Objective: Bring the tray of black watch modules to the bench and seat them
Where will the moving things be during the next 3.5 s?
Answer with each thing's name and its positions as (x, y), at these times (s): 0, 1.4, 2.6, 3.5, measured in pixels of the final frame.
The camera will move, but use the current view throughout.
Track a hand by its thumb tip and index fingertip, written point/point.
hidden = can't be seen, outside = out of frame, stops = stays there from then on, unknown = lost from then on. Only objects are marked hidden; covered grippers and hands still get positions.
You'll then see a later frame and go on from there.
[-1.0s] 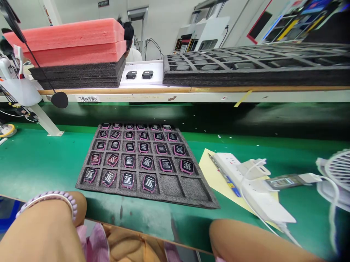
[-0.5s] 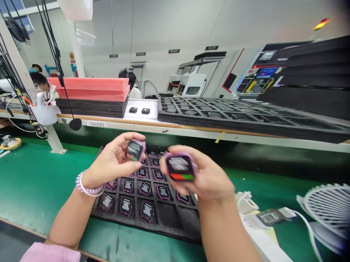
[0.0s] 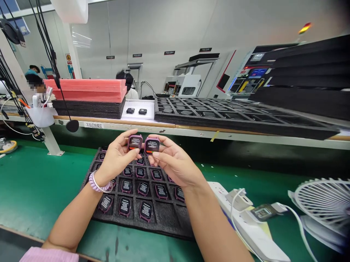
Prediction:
purple smartwatch module: (135, 143) (135, 141) (135, 134) (139, 118)
purple smartwatch module: (152, 146) (151, 144) (159, 135) (165, 122)
left hand: (141, 150)/(138, 130) (135, 144)/(136, 129) (136, 142)/(136, 123) (149, 128)/(142, 106)
right hand: (151, 154)/(149, 138) (151, 145)/(149, 137) (158, 145)/(158, 126) (163, 132)/(163, 110)

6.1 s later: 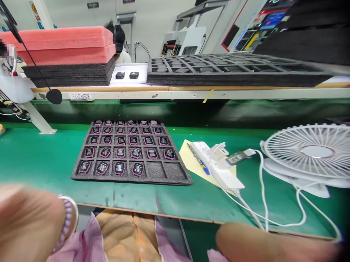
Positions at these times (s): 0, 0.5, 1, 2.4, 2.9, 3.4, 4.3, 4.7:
foam tray of purple watch modules: (128, 149) (128, 149) (128, 149) outside (24, 174) stops
foam tray of black watch modules: (224, 69) (224, 69) (224, 69) (224, 69) (224, 69) (224, 69) (225, 55) outside

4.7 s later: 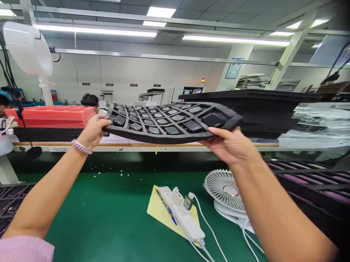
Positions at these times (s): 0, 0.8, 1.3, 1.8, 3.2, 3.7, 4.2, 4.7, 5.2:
foam tray of black watch modules: (164, 122) hidden hidden (98, 249) (106, 239) (101, 258) (102, 255) (99, 245) (99, 245)

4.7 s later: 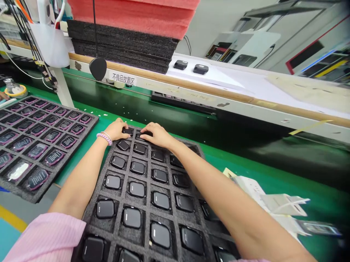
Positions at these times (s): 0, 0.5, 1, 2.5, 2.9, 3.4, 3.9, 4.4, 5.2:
left hand: (127, 137)/(126, 130) (127, 136)/(126, 130) (128, 136)/(127, 130) (127, 137)/(127, 131) (128, 137)/(128, 131) (127, 137)/(127, 131) (160, 144)/(157, 139) stops
right hand: (141, 136)/(139, 134) (143, 139)/(141, 133) (141, 139)/(142, 135) (139, 139)/(141, 134) (140, 139)/(141, 135) (139, 139)/(139, 134) (171, 146)/(171, 142) stops

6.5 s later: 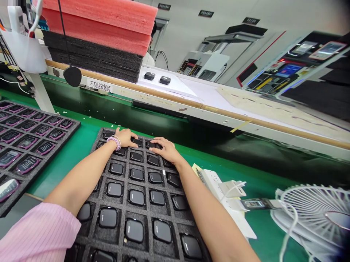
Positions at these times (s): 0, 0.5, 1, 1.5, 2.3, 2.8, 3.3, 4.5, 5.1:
left hand: (137, 147)/(136, 140) (137, 147)/(136, 140) (137, 147)/(136, 141) (127, 142)/(127, 134) (107, 153)/(105, 145) (105, 152)/(106, 145) (107, 147)/(107, 140) stops

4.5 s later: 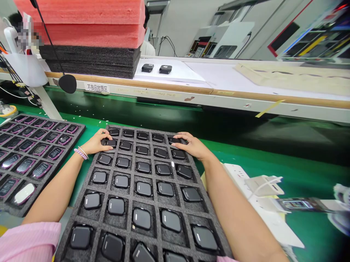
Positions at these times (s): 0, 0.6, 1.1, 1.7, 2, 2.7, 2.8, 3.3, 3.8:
left hand: (112, 148)/(111, 142) (111, 149)/(111, 142) (125, 151)/(125, 144) stops
right hand: (170, 144)/(172, 140) (169, 144)/(171, 139) (142, 152)/(141, 147) stops

